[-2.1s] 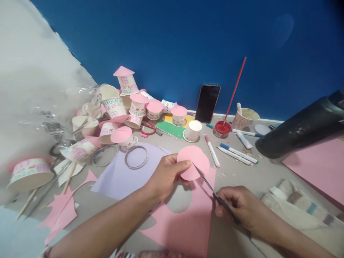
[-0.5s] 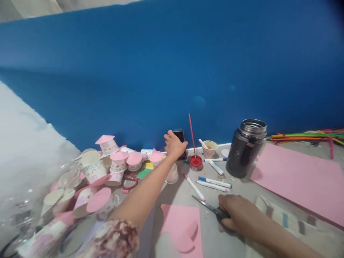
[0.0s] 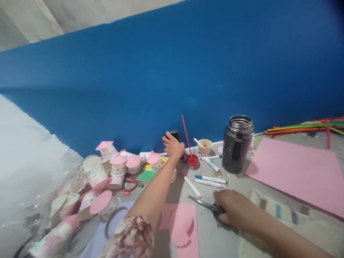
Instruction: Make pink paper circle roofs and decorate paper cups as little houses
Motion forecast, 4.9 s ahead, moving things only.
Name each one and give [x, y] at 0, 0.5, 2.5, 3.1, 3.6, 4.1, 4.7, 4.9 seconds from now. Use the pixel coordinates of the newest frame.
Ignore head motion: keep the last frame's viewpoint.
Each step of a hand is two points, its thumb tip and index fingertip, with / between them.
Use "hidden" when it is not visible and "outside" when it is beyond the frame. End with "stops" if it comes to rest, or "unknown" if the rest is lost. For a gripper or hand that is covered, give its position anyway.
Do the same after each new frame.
right hand: [224, 222]/[219, 211] [227, 221]/[222, 211] [185, 152]/[191, 154] [218, 221]/[213, 218] [217, 218]/[216, 217] [212, 212]/[216, 216] [209, 208]/[215, 214] [208, 210]/[216, 215]

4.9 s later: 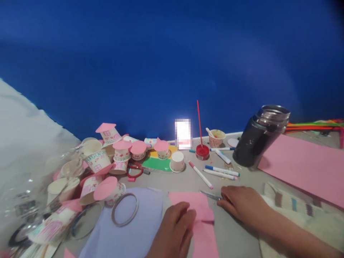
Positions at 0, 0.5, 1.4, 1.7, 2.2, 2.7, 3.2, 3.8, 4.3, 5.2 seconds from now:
pink paper circle with slit: [201, 213] [199, 230] [201, 227] [202, 231] [193, 229] [195, 219] [195, 241] [199, 242] [196, 237] [198, 237]
black-handled scissors: [218, 198] [227, 196] stops
left hand: [185, 224]/[193, 209] [190, 218]/[189, 201] [198, 229]/[191, 220] [204, 236]/[194, 219] [201, 231]/[200, 237] [200, 219]/[197, 211] [199, 231]/[200, 234] [204, 230]/[200, 232] [200, 223]/[196, 227] [201, 225]/[198, 224]
right hand: [219, 197]/[227, 202] [214, 205]/[216, 207] [210, 228]/[218, 229] [206, 236]/[212, 229] [208, 231]/[209, 227] [205, 225]/[211, 229] [206, 240]/[211, 233] [207, 228]/[214, 234] [205, 225]/[211, 230] [203, 223]/[210, 224]

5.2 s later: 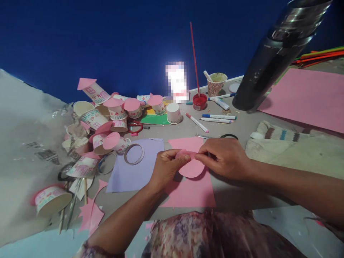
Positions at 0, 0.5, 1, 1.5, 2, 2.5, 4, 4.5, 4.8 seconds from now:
pink paper circle with slit: [190, 164] [192, 165] [192, 163] [193, 165] [194, 166] [189, 160] [181, 164] [176, 151] [170, 149]
left hand: [193, 156]/[191, 158] [194, 158]/[194, 159] [192, 159]/[189, 146] [190, 157]/[191, 156] [192, 158]/[190, 164] [190, 155]/[186, 158] [180, 153]/[177, 160] [174, 144]/[172, 151] [167, 141]/[166, 148]
right hand: [194, 154]/[201, 156] [194, 155]/[201, 157] [197, 155]/[202, 158] [195, 157]/[199, 154] [197, 156]/[202, 160] [200, 147]/[202, 153] [190, 139]/[193, 141] [220, 111]/[223, 104] [215, 110]/[218, 103]

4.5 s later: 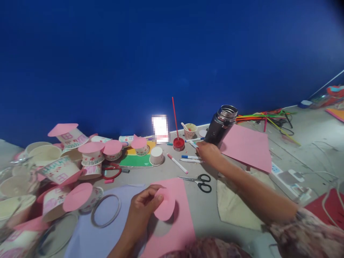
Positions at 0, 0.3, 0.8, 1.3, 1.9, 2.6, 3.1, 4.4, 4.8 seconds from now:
pink paper circle with slit: [164, 204] [160, 204] [173, 195] [170, 193] [169, 207] [175, 208] [178, 208] [181, 202] [182, 204]
white and blue glue stick: [195, 145] [195, 145] [189, 172] [186, 181] [186, 188] [180, 193] [184, 194] [185, 193] [187, 193]
left hand: [163, 195]/[160, 203] [158, 195]/[156, 203] [168, 191]/[167, 194] [168, 187]/[165, 190] [171, 196]/[168, 197] [174, 198]/[174, 201] [177, 199]/[181, 201] [176, 197]/[179, 197] [179, 199]/[182, 199]
right hand: [196, 154]/[198, 148] [192, 152]/[194, 146] [189, 175]/[186, 172] [187, 182]/[182, 177] [188, 191]/[181, 187] [187, 195]/[178, 194] [186, 194]/[182, 191] [186, 190]/[184, 192] [183, 192]/[185, 190]

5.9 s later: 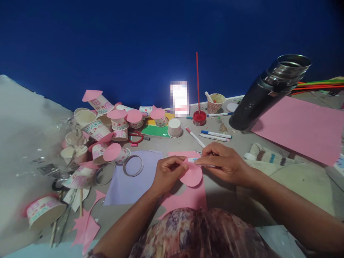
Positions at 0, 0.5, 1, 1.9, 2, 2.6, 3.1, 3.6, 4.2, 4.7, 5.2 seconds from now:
pink paper circle with slit: [191, 173] [194, 177] [190, 175] [194, 178] [195, 179] [193, 178] [191, 173] [193, 163] [189, 167] [191, 174] [193, 177]
white and blue glue stick: [196, 161] [199, 160] [206, 142] [208, 162] [208, 162] [206, 164] [207, 160] [211, 155] [207, 161] [207, 165] [205, 165]
left hand: [190, 166]/[187, 170] [194, 169]/[188, 172] [189, 167]/[185, 169] [192, 168]/[190, 174] [192, 169]/[189, 175] [193, 171]/[189, 180] [189, 167]/[187, 176] [191, 168]/[192, 153] [185, 164]/[184, 168] [189, 168]/[189, 171] [192, 172]/[195, 165]
right hand: [204, 162]/[195, 164] [200, 162]/[201, 160] [209, 143]/[203, 145] [194, 168]/[197, 171] [194, 167]/[198, 172] [194, 169]/[196, 172] [194, 167]/[193, 163] [196, 156]/[200, 162] [193, 163]/[196, 166] [194, 165]/[196, 167] [194, 170]/[198, 172]

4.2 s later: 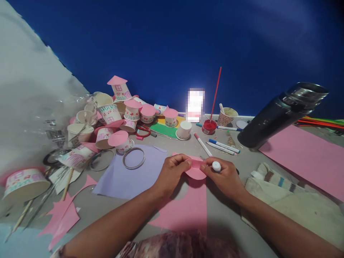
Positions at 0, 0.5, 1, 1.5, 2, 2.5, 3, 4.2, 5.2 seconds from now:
pink paper circle with slit: [196, 168] [197, 176] [198, 181] [196, 166] [193, 162] [193, 160] [195, 158] [195, 157] [195, 160]
white and blue glue stick: [216, 166] [215, 170] [212, 170] [216, 156] [203, 166] stops
left hand: [194, 163]/[191, 168] [196, 169]/[195, 172] [198, 175]/[203, 168] [192, 165]/[192, 169] [189, 161]/[190, 164] [188, 164]/[195, 162] [192, 167]/[197, 162] stops
right hand: [201, 165]/[202, 170] [201, 167]/[202, 171] [200, 173]/[203, 178] [209, 159]/[206, 153] [201, 170]/[199, 165] stops

